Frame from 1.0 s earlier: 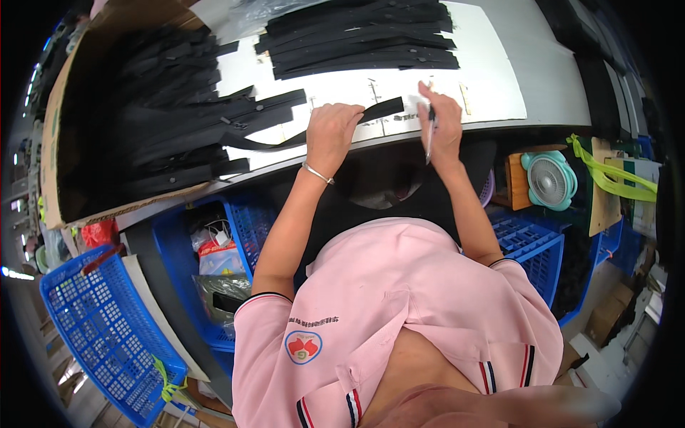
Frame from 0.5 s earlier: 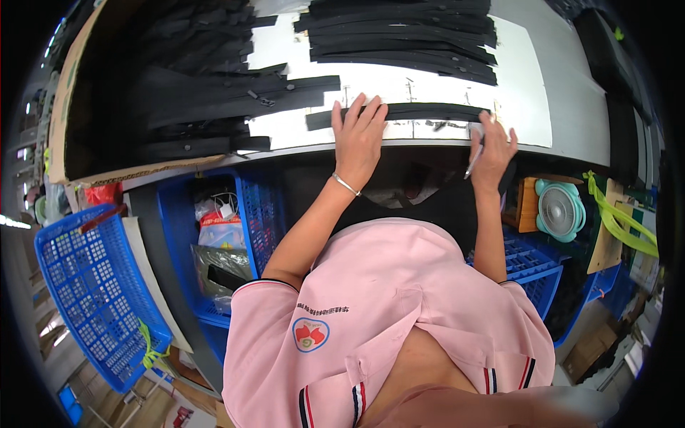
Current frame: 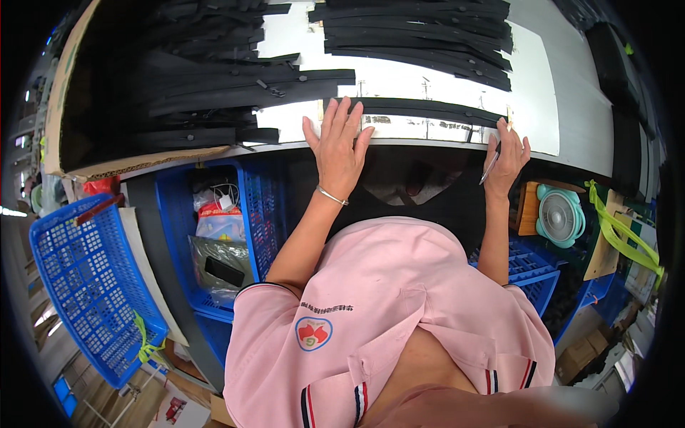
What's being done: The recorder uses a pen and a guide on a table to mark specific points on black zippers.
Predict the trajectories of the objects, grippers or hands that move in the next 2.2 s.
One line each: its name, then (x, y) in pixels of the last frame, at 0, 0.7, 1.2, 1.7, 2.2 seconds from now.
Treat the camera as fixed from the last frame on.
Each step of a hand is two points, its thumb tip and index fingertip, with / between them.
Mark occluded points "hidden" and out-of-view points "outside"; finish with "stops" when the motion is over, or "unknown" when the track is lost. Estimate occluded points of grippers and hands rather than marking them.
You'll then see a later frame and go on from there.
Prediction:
marking pen: (491, 164) (398, 99) (390, 100) (396, 103) (459, 105)
right hand: (492, 137)/(499, 122) (387, 94)/(381, 91) (374, 100)/(371, 93) (372, 107)/(369, 106) (430, 96)/(424, 101)

